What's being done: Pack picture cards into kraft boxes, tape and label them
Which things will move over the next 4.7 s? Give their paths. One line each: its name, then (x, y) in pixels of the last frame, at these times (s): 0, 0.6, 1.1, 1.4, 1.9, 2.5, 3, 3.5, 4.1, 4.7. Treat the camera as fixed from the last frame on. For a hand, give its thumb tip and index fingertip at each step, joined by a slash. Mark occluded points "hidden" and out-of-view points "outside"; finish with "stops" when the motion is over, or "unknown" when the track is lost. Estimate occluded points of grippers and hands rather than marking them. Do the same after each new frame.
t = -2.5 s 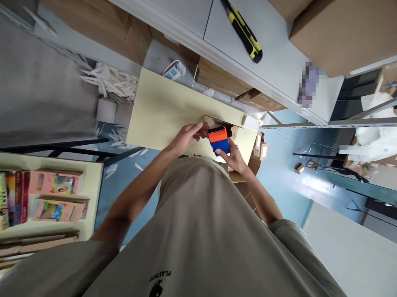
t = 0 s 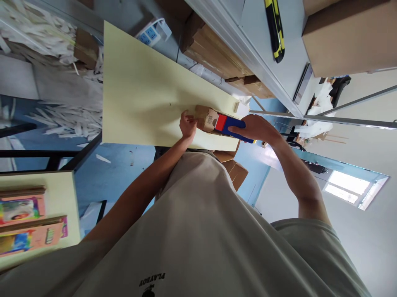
blue and orange tape dispenser: (232, 127) (232, 130) (233, 134) (234, 134) (242, 132) (232, 129) (250, 133) (252, 136) (246, 137) (239, 134)
small kraft box with white label: (211, 120) (215, 120) (220, 123) (220, 123) (221, 124) (216, 123) (214, 122) (214, 125) (209, 125) (210, 125)
left hand: (198, 118)/(192, 110) (217, 134)/(211, 112) (222, 137)/(224, 115) (220, 133)/(220, 120) (210, 125)/(211, 118) (207, 120)/(203, 118) (201, 117)/(201, 118) (204, 118)/(203, 119) (198, 119)/(198, 120) (201, 119)/(199, 120)
right hand: (224, 128)/(240, 134) (224, 132)/(240, 136) (226, 137)/(240, 138) (227, 137)/(242, 138) (235, 133)/(247, 133) (229, 130)/(231, 124) (247, 136)/(248, 134) (250, 138)/(253, 138) (245, 139)/(247, 140) (239, 136)/(239, 136)

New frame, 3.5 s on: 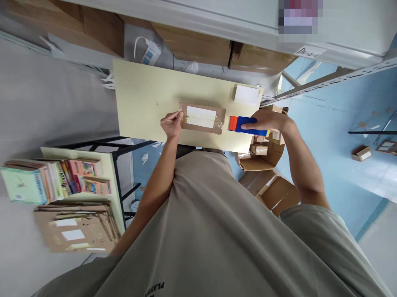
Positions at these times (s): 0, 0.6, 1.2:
blue and orange tape dispenser: (245, 125) (238, 128) (237, 127)
right hand: (238, 128)/(253, 131) (233, 131)/(245, 134) (233, 129)/(241, 130)

